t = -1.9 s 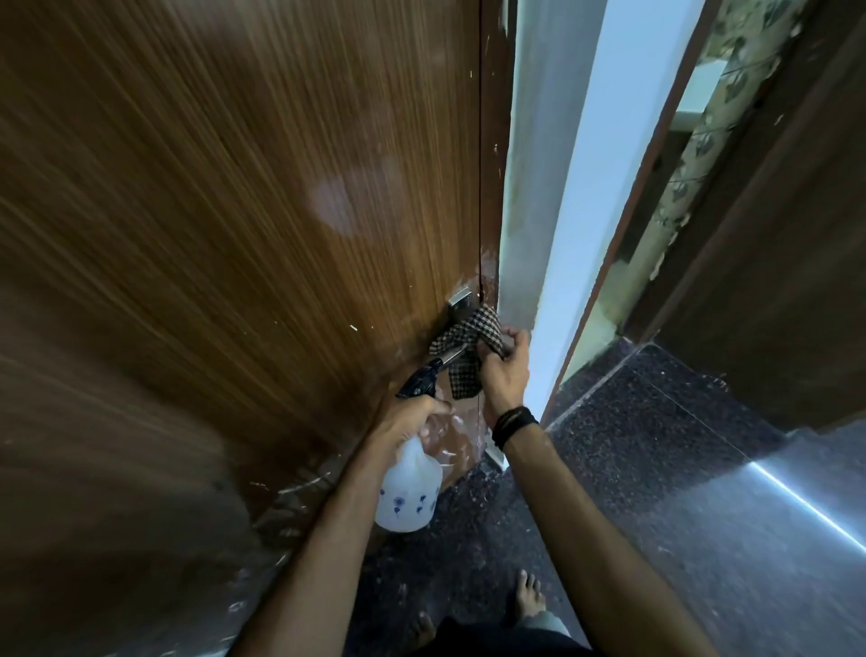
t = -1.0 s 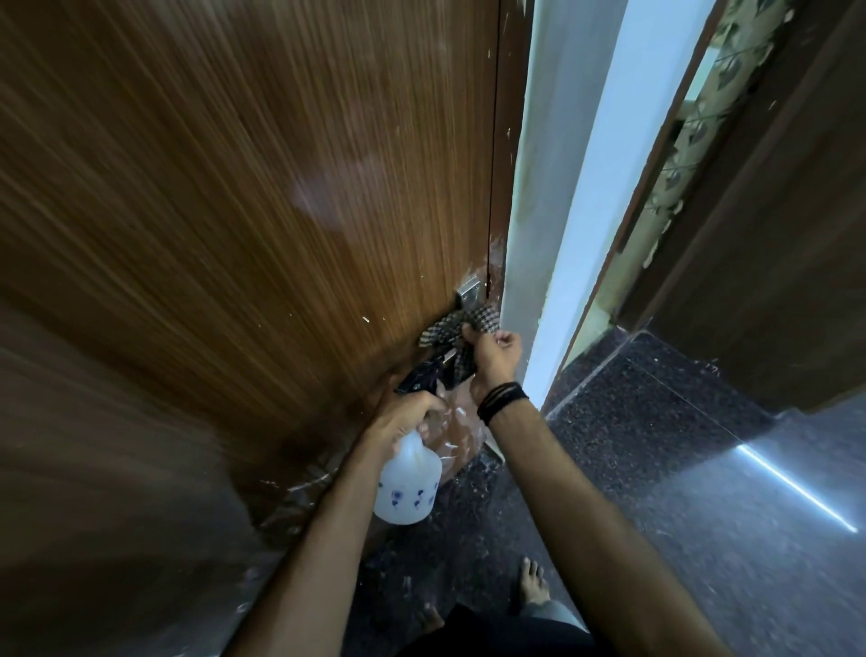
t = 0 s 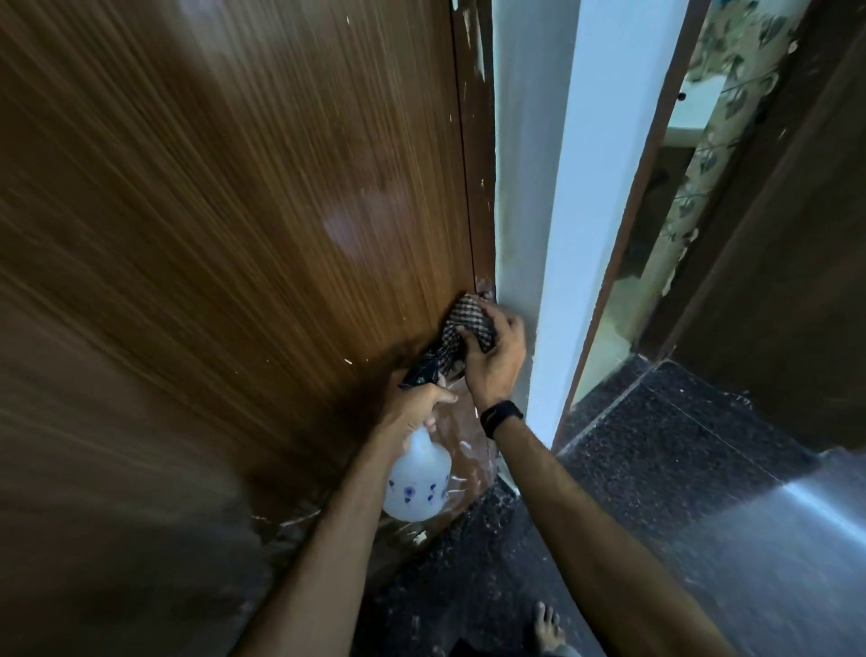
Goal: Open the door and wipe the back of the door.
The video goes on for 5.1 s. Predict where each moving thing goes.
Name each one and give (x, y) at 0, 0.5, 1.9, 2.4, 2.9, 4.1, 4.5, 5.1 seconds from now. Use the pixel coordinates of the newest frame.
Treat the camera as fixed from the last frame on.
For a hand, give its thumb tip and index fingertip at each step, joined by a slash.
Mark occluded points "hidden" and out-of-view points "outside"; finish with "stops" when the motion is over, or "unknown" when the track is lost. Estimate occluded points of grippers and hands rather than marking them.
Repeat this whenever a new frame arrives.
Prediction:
white spray bottle with blue flowers and black nozzle: (419, 462) (432, 454) (460, 477) (465, 505) (474, 507) (456, 449) (452, 455) (448, 463)
black and beige checkered cloth: (464, 329) (467, 334) (487, 369) (490, 389) (482, 357) (479, 385) (477, 384) (481, 371)
left hand: (454, 398)/(445, 388) (464, 388)/(452, 380) (483, 410)/(480, 410) (488, 436)/(486, 443) (492, 442)/(486, 440) (468, 393)/(468, 409) (467, 400)/(467, 414) (463, 409)/(462, 416)
right hand: (463, 332)/(480, 307) (464, 340)/(480, 315) (501, 369)/(495, 362) (495, 377)/(496, 378) (477, 354)/(479, 344) (478, 394)/(473, 369) (478, 382)/(484, 363) (472, 367)/(486, 345)

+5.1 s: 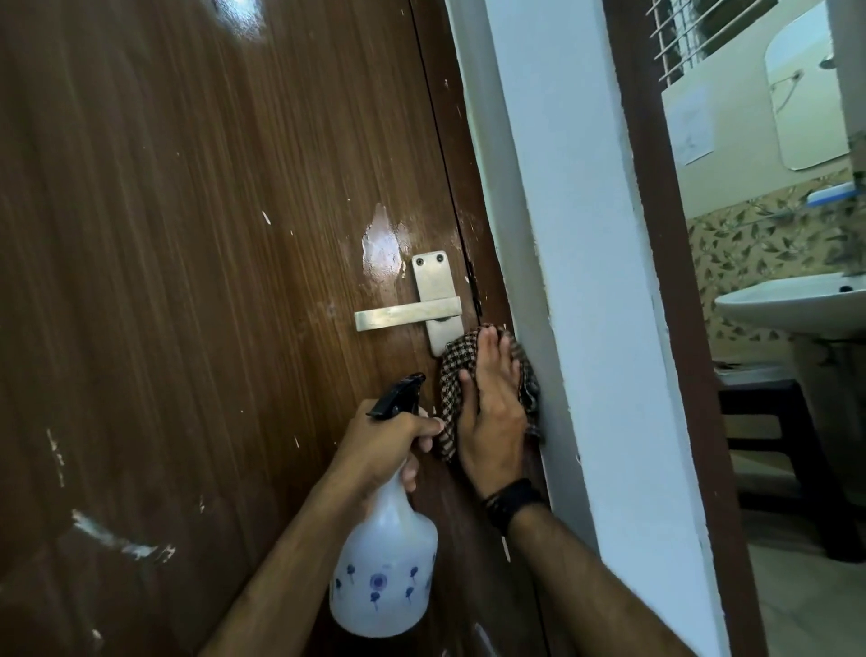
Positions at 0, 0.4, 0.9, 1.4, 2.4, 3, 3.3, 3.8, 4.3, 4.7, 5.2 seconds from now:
white spray bottle with blue flowers and black nozzle: (388, 535) (391, 578) (388, 623) (391, 598) (403, 497) (383, 601) (344, 641) outside outside outside outside
black and beige checkered cloth: (484, 386) (495, 460) (492, 471) (467, 448) (485, 380) (478, 464) (461, 486) (409, 494) (383, 482) (362, 567) (320, 566)
left hand: (437, 422)/(431, 432) (441, 467)/(433, 476) (437, 502)/(426, 516) (434, 475)/(425, 483) (448, 404)/(441, 408) (422, 496)/(417, 512) (376, 546)/(375, 551) (328, 630)/(329, 632) (290, 603)/(288, 602) (280, 614)/(278, 629) (260, 630)/outside
right hand: (469, 371)/(490, 333) (477, 456)/(486, 413) (472, 468)/(474, 425) (439, 455)/(443, 404) (469, 369)/(480, 323) (450, 454)/(459, 407) (438, 464)/(444, 421) (399, 475)/(412, 435) (323, 477)/(372, 414) (302, 589)/(316, 507) (275, 603)/(269, 527)

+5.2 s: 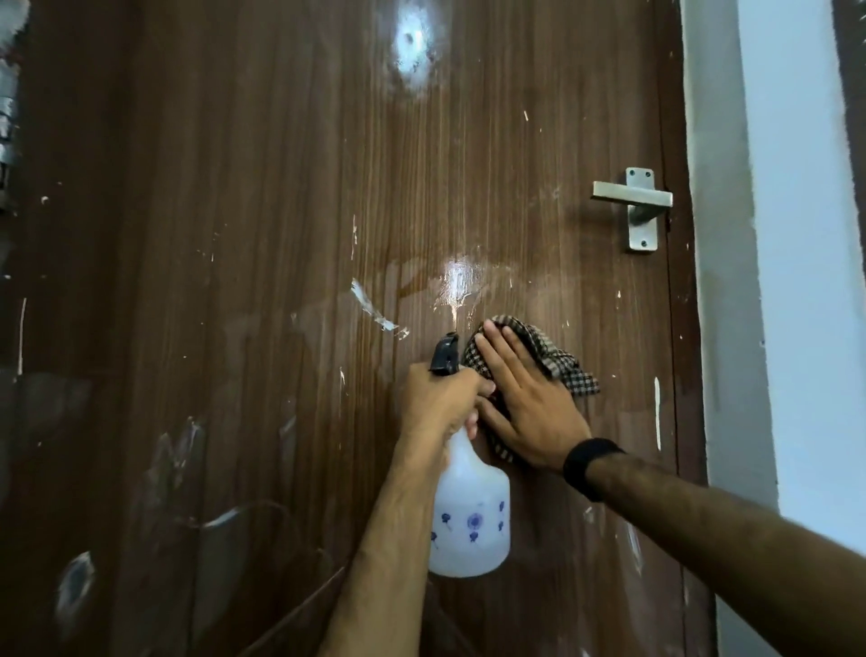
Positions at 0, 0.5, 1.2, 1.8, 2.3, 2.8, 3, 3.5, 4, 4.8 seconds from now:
white spray bottle with blue flowers and black nozzle: (463, 477) (428, 497) (413, 495) (390, 495) (372, 494) (361, 492) (358, 484) (335, 487) (329, 477) (309, 497)
black and beige checkered cloth: (521, 373) (496, 344) (489, 328) (447, 306) (437, 346) (425, 347) (423, 333) (406, 351) (392, 307) (402, 322)
left hand: (486, 387)/(482, 390) (444, 408)/(444, 403) (430, 404)/(426, 399) (410, 407)/(405, 399) (392, 403)/(389, 396) (382, 400)/(376, 395) (377, 393)/(370, 388) (357, 395)/(350, 391) (353, 386)/(350, 379) (347, 410)/(341, 405)
right hand: (476, 396)/(485, 333) (447, 349)/(474, 298) (441, 337)/(462, 282) (403, 321)/(413, 264) (393, 369)/(391, 311) (384, 369)/(384, 311) (380, 348)/(382, 291) (362, 378)/(358, 318) (346, 325)/(346, 270) (357, 342)/(359, 285)

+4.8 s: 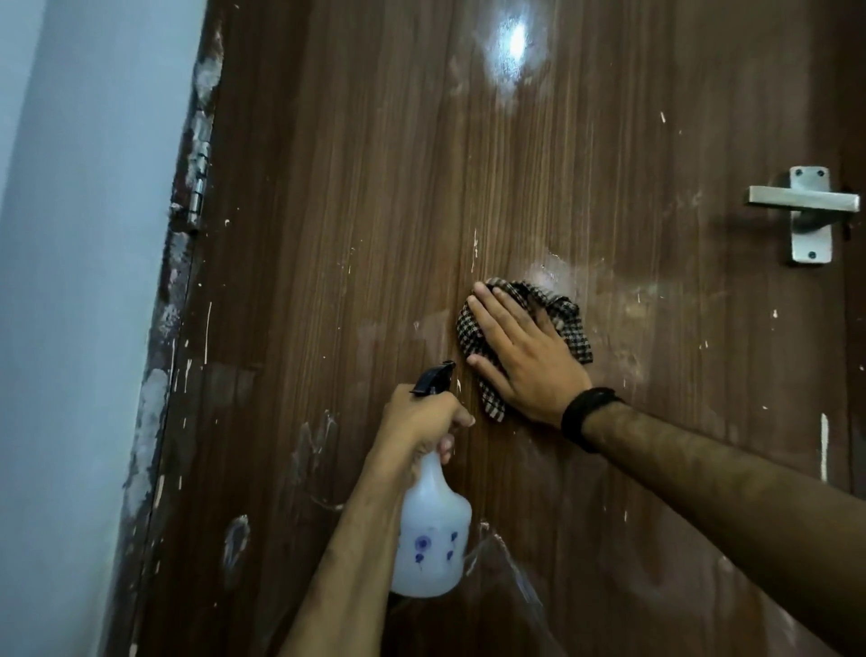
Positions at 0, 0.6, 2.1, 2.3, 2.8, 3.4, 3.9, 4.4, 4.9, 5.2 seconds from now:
white spray bottle with blue flowers and black nozzle: (432, 500) (384, 542) (309, 576) (300, 561) (295, 541) (234, 578) (199, 611) (189, 604) (188, 601) (197, 582)
black and beige checkered cloth: (521, 336) (482, 409) (448, 384) (435, 450) (410, 346) (399, 320) (386, 408) (354, 365) (345, 395) (334, 381)
left hand: (467, 420)/(462, 414) (422, 454)/(418, 450) (375, 490)/(366, 485) (354, 474)/(348, 468) (340, 450)/(338, 442) (305, 486)/(305, 474) (277, 517)/(272, 513) (259, 508)/(253, 498) (256, 507)/(249, 503) (249, 489)/(245, 482)
right hand: (476, 354)/(479, 298) (442, 439)/(431, 380) (404, 414)/(402, 355) (400, 488)/(382, 429) (366, 368)/(366, 314) (354, 342)/(356, 290) (344, 435)/(341, 376) (307, 386)/(312, 334) (296, 412)/(302, 358) (287, 400)/(293, 346)

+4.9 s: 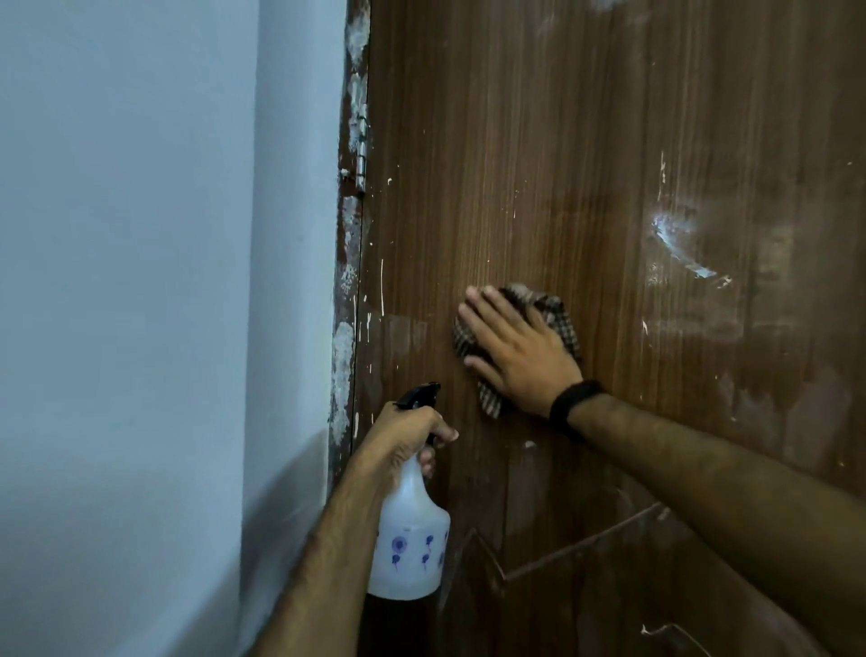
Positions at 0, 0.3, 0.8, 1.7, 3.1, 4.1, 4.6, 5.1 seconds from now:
white spray bottle with blue flowers and black nozzle: (410, 511) (411, 496) (399, 483) (379, 480) (364, 478) (332, 565) (340, 580) (314, 593)
black and beige checkered cloth: (516, 340) (502, 326) (482, 334) (421, 270) (392, 260) (453, 368) (430, 370) (399, 373)
left hand: (451, 438)/(445, 434) (440, 424)/(436, 417) (422, 406)/(415, 400) (392, 406)/(385, 396) (377, 403)/(368, 390) (380, 501)/(373, 482) (374, 509)/(368, 499) (355, 522)/(351, 506)
right hand: (471, 356)/(470, 306) (460, 345)/(460, 294) (441, 354)/(435, 305) (380, 286)/(378, 239) (352, 276)/(350, 229) (418, 392)/(409, 345) (391, 394)/(384, 345) (359, 389)/(351, 341)

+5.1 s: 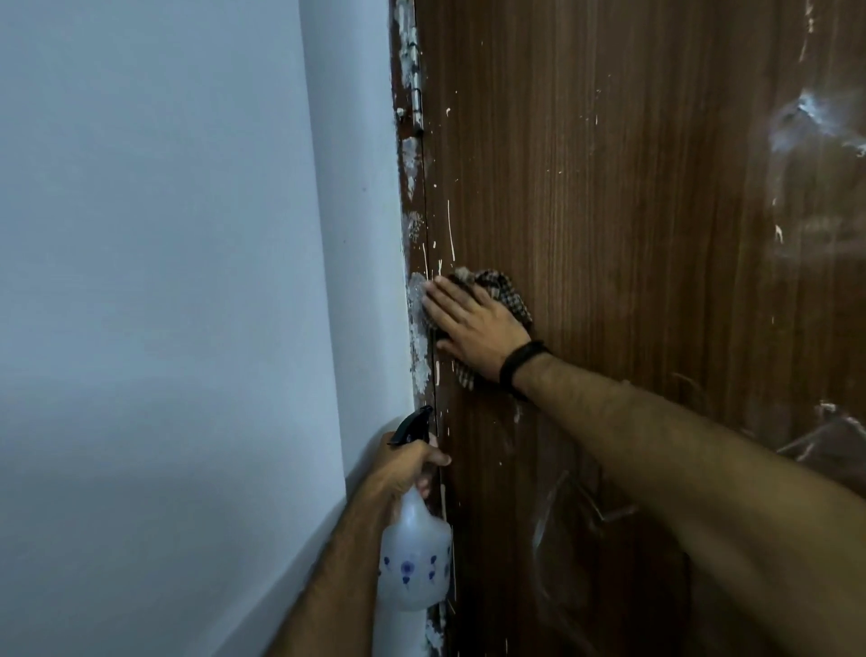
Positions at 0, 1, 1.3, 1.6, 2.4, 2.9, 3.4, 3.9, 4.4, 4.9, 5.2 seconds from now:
white spray bottle with blue flowers and black nozzle: (414, 526) (460, 548) (463, 546) (455, 558) (537, 545) (524, 539) (515, 549) (506, 560) (645, 557) (667, 553) (626, 557)
black and beige checkered cloth: (476, 318) (552, 309) (565, 343) (560, 419) (657, 298) (697, 324) (657, 355) (630, 448) (843, 296) outside outside
left hand: (446, 464)/(440, 449) (505, 497)/(501, 470) (504, 494)/(499, 472) (497, 506)/(491, 490) (592, 506)/(585, 486) (582, 502)/(570, 468) (569, 509)/(563, 487) (562, 521)/(554, 498) (730, 539)/(727, 513) (755, 524)/(763, 500) (710, 529)/(711, 506)
right hand: (437, 337)/(425, 290) (519, 341)/(495, 297) (532, 374)/(508, 326) (536, 452)/(504, 410) (617, 325)/(593, 277) (649, 350)/(630, 294) (617, 382)/(596, 329) (606, 479)/(569, 434) (790, 332)/(753, 273) outside/(856, 310) (862, 530)/(830, 457)

